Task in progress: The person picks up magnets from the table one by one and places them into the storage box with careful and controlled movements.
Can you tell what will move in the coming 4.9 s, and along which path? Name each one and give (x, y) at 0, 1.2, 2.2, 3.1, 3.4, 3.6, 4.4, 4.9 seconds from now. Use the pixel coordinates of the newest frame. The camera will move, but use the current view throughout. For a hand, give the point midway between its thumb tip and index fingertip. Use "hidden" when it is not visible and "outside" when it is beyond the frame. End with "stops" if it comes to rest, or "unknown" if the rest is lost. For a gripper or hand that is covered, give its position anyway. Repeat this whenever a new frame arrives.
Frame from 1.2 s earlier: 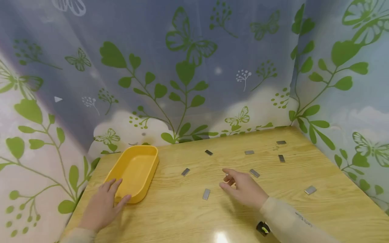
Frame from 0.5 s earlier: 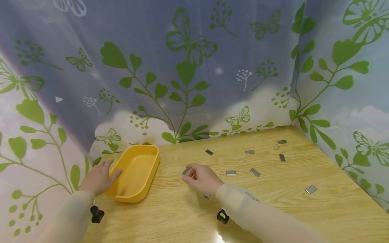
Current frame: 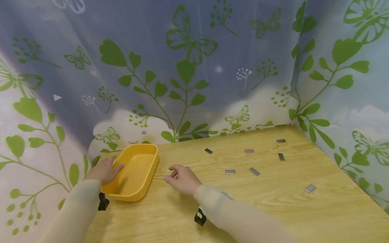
yellow plastic storage box: (133, 171) (134, 171) (139, 176) (149, 185) (151, 188) (153, 189) (158, 195) (158, 196)
left hand: (125, 158) (121, 162) (124, 174) (132, 186) (134, 190) (135, 193) (138, 199) (138, 189)
right hand: (169, 170) (149, 175) (158, 179) (170, 183) (173, 185) (175, 186) (180, 192) (180, 190)

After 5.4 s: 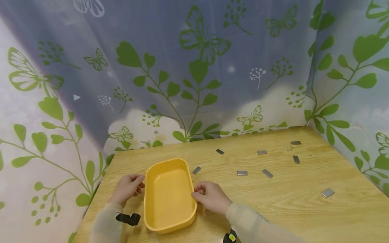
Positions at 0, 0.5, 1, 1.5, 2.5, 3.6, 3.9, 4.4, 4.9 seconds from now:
right hand: (192, 189) (193, 191) (195, 190) (218, 180) (215, 188) (216, 190) (213, 190) (215, 191) (218, 190)

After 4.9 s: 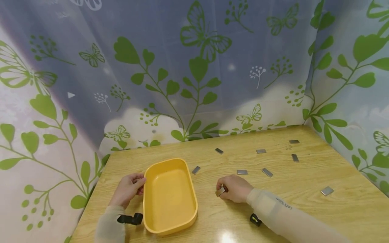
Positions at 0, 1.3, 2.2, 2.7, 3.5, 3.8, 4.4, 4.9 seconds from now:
flat silver rectangular magnet: (220, 192) (219, 183) (213, 171) (201, 169) (181, 167) (170, 166) (154, 165) (158, 171)
right hand: (218, 189) (215, 182) (209, 171) (197, 169) (179, 166) (169, 165) (154, 164) (158, 170)

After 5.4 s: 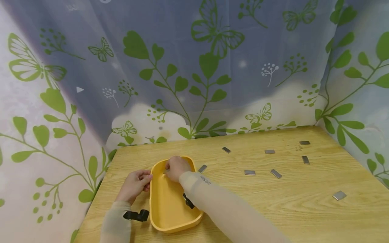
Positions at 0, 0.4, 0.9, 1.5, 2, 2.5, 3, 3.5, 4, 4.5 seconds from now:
flat silver rectangular magnet: (166, 173) (165, 176) (164, 181) stops
right hand: (167, 168) (167, 171) (166, 177) (165, 176) (165, 176) (164, 176) (165, 176) (165, 175) (170, 165) (186, 159)

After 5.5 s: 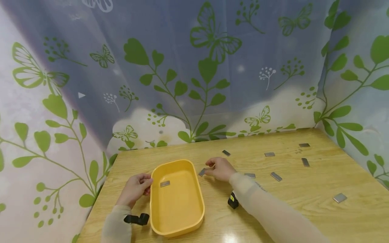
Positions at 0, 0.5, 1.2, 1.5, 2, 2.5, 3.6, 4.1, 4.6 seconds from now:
flat silver rectangular magnet: (202, 172) (202, 172) (202, 171) (203, 171) (206, 175) (217, 184) (252, 209) (266, 214) (266, 213)
right hand: (205, 165) (202, 168) (201, 168) (201, 169) (205, 172) (214, 182) (247, 206) (259, 210) (257, 211)

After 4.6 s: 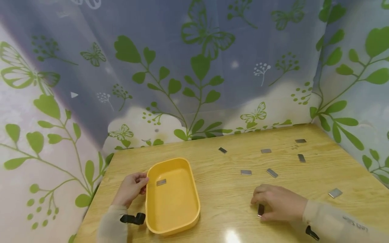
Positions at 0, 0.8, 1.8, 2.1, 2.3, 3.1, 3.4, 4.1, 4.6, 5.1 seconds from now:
flat silver rectangular magnet: (261, 210) (261, 210) (254, 208) (255, 208) (255, 208) (258, 203) (260, 203) (258, 204) (255, 203) (238, 191)
right hand: (252, 208) (254, 210) (250, 205) (252, 204) (252, 205) (254, 202) (252, 203) (252, 204) (250, 201) (234, 190)

